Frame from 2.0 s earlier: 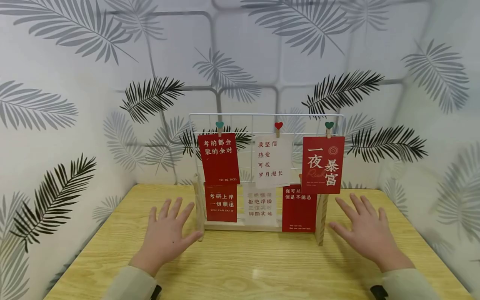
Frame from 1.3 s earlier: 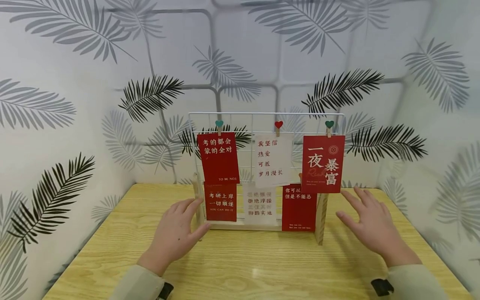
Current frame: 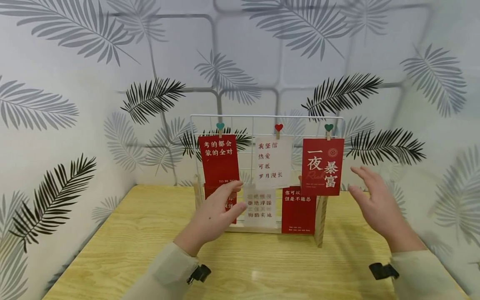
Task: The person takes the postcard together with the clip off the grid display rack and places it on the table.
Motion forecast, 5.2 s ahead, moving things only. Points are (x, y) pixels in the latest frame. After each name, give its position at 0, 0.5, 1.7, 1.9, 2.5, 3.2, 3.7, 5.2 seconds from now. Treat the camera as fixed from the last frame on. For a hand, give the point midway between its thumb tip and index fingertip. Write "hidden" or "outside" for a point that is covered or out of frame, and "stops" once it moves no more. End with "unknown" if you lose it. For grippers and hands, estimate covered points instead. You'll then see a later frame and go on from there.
left hand: (247, 190) (259, 186) (275, 178) (279, 178) (286, 173) (294, 167) (299, 162) (303, 163)
right hand: (343, 173) (343, 162) (335, 150) (334, 149) (331, 142) (329, 134) (324, 132) (320, 129)

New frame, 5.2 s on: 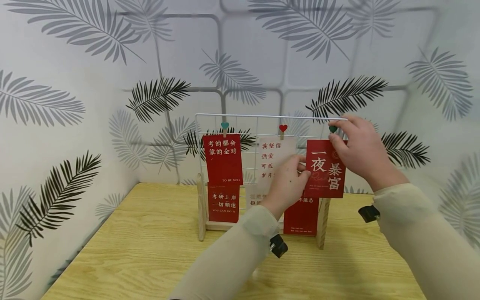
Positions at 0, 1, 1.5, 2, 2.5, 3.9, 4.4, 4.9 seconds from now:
red postcard with large white characters 一夜暴富: (325, 169) (325, 169) (325, 168) (324, 169) (325, 169) (317, 183) (315, 193) (313, 200)
wooden clip with dark green heart: (332, 132) (333, 135) (333, 135) (334, 136) (335, 135) (349, 154) (347, 161) (347, 168)
left hand: (306, 164) (307, 164) (307, 163) (306, 164) (306, 164) (298, 177) (298, 186) (296, 192)
right hand: (324, 131) (327, 129) (329, 130) (329, 132) (331, 131) (345, 147) (344, 156) (343, 162)

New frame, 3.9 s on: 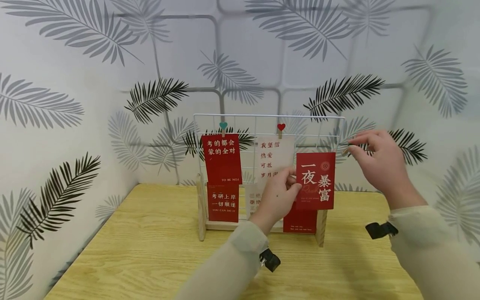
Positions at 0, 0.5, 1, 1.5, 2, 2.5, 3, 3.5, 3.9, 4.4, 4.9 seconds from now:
red postcard with large white characters 一夜暴富: (315, 181) (314, 191) (311, 198) (312, 208) (312, 223) (310, 238) (308, 251) (309, 261) (308, 266) (308, 264) (308, 262)
wooden clip with dark green heart: (347, 152) (344, 159) (344, 166) (345, 174) (347, 186) (344, 195) (337, 210) (335, 224) (334, 235) stops
left hand: (297, 175) (296, 184) (295, 190) (292, 190) (294, 201) (293, 212) (292, 221) (291, 229) (289, 236) (287, 235) (286, 233)
right hand: (343, 145) (342, 154) (340, 160) (341, 168) (341, 179) (339, 188) (331, 203) (328, 216) (328, 225) (325, 228) (325, 228)

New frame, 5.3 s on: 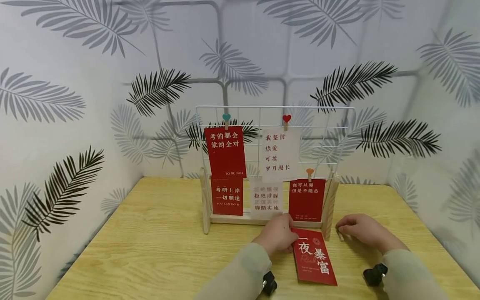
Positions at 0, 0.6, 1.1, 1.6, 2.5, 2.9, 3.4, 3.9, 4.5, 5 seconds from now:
left hand: (292, 227) (294, 226) (294, 218) (294, 208) (285, 194) (277, 184) (270, 176) (265, 169) (264, 164) (264, 158)
right hand: (331, 222) (331, 219) (333, 206) (335, 191) (335, 173) (325, 167) (317, 162) (311, 153) (302, 141) (293, 127)

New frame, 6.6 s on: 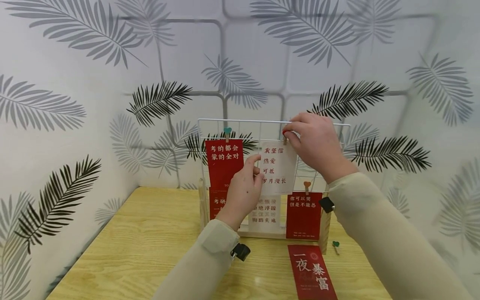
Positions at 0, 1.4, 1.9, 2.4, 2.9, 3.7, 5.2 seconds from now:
white postcard with red handwriting 我坚信热爱: (278, 167) (279, 168) (274, 174) (276, 181) (273, 190) (270, 209) (265, 256)
wooden clip with red heart: (285, 137) (287, 138) (288, 142) (296, 150) (305, 166) (315, 189) (345, 230)
left hand: (262, 163) (263, 164) (259, 169) (260, 175) (257, 178) (255, 190) (257, 228)
right hand: (282, 134) (284, 134) (287, 137) (295, 147) (303, 162) (313, 182) (336, 220)

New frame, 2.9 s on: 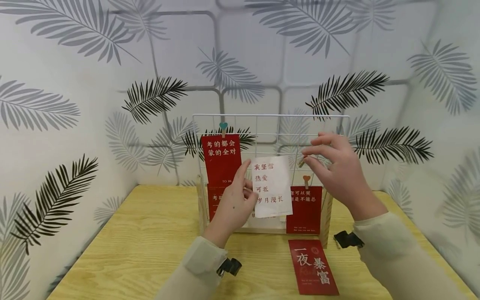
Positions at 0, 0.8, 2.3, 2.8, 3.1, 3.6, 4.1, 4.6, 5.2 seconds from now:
white postcard with red handwriting 我坚信热爱: (271, 186) (269, 205) (265, 252) (267, 255) (270, 258) (273, 259) (274, 260) (276, 262) (277, 263)
wooden clip with red heart: (303, 161) (314, 184) (345, 224) (345, 237) (343, 240) (342, 241) (344, 242) stops
left hand: (255, 174) (254, 186) (256, 224) (256, 231) (258, 233) (260, 236) (261, 236) stops
right hand: (301, 156) (312, 177) (336, 214) (336, 224) (334, 227) stops

